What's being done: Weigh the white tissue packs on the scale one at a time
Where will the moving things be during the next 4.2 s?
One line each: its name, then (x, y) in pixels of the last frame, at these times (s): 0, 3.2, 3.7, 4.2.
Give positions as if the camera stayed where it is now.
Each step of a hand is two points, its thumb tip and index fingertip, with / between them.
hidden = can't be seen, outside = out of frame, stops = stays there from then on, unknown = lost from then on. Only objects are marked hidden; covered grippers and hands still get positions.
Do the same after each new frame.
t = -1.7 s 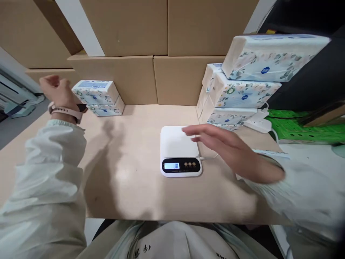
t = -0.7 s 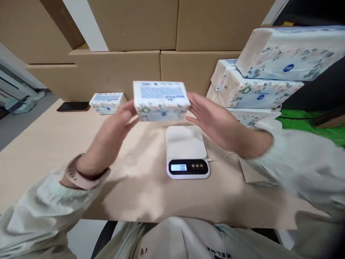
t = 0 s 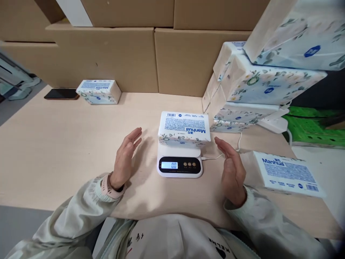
white floral tissue pack: (99, 91) (113, 101) (138, 106) (186, 131)
left hand: (131, 141)/(139, 130) (105, 97)/(103, 96) (106, 102)/(133, 109) (157, 131)/(168, 126)
right hand: (225, 160)/(220, 142) (151, 104)/(147, 106) (163, 88)/(158, 88) (215, 131)/(213, 116)

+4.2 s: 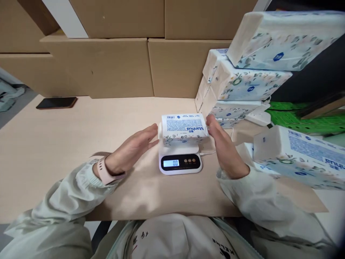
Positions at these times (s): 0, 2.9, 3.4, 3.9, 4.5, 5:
white floral tissue pack: (184, 129) (343, 149) stops
white floral tissue pack: (283, 42) (283, 42) (288, 23) (186, 119) (180, 127) (180, 127)
left hand: (159, 130)/(167, 126) (242, 3)/(250, 6) unknown

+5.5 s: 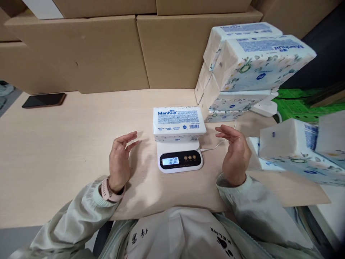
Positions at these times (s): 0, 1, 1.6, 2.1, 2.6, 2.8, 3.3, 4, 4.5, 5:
white floral tissue pack: (333, 138) (333, 138) (333, 138) (333, 138) (263, 120) (185, 122) (182, 124) stops
white floral tissue pack: (179, 124) (105, 159) (95, 93) (90, 91) stops
left hand: (120, 142)/(131, 138) (107, 174)/(82, 152) (104, 94)/(101, 89) unknown
right hand: (239, 137)/(221, 127) (125, 180)/(123, 154) (146, 246)/(125, 218) unknown

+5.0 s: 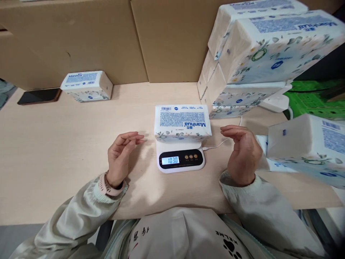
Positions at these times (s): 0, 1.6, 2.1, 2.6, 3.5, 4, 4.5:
white floral tissue pack: (312, 147) (312, 147) (255, 133) (194, 118) (180, 124) stops
white floral tissue pack: (182, 122) (121, 83) (120, 88) stops
left hand: (136, 140)/(137, 134) (124, 94)/(129, 82) unknown
right hand: (245, 133)/(225, 136) (163, 185)/(146, 147) unknown

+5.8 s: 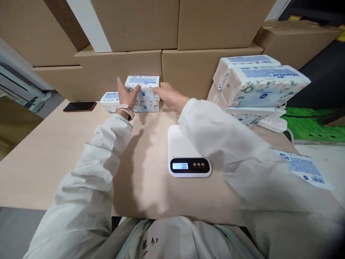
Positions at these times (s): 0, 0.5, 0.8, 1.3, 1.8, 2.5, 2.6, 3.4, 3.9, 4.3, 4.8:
white floral tissue pack: (299, 169) (299, 169) (298, 168) (201, 133) (192, 132) stops
left hand: (142, 84)/(121, 73) (304, 210)/(269, 172) (320, 193)/(294, 166) (182, 158)/(182, 134) (142, 140)/(151, 132) (146, 141)/(160, 136) stops

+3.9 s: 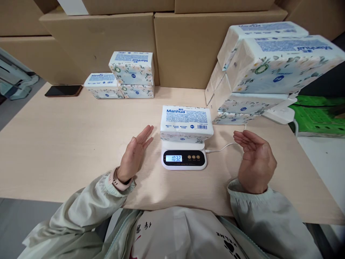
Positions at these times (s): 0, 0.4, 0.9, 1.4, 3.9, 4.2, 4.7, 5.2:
white floral tissue pack: (282, 64) (282, 64) (282, 64) (282, 64) (196, 110) (185, 122) stops
left hand: (134, 134)/(152, 127) (134, 134)/(151, 126) (133, 134)/(151, 127) (135, 133)/(152, 125) (161, 135)/(175, 113) (151, 140)/(158, 120) (138, 137)/(147, 123) (138, 137)/(151, 126)
right hand: (266, 144)/(246, 133) (266, 143)/(246, 133) (266, 144)/(245, 134) (253, 138)/(231, 132) (218, 141)/(228, 105) (212, 143)/(215, 119) (244, 140)/(242, 123) (244, 142)/(239, 124)

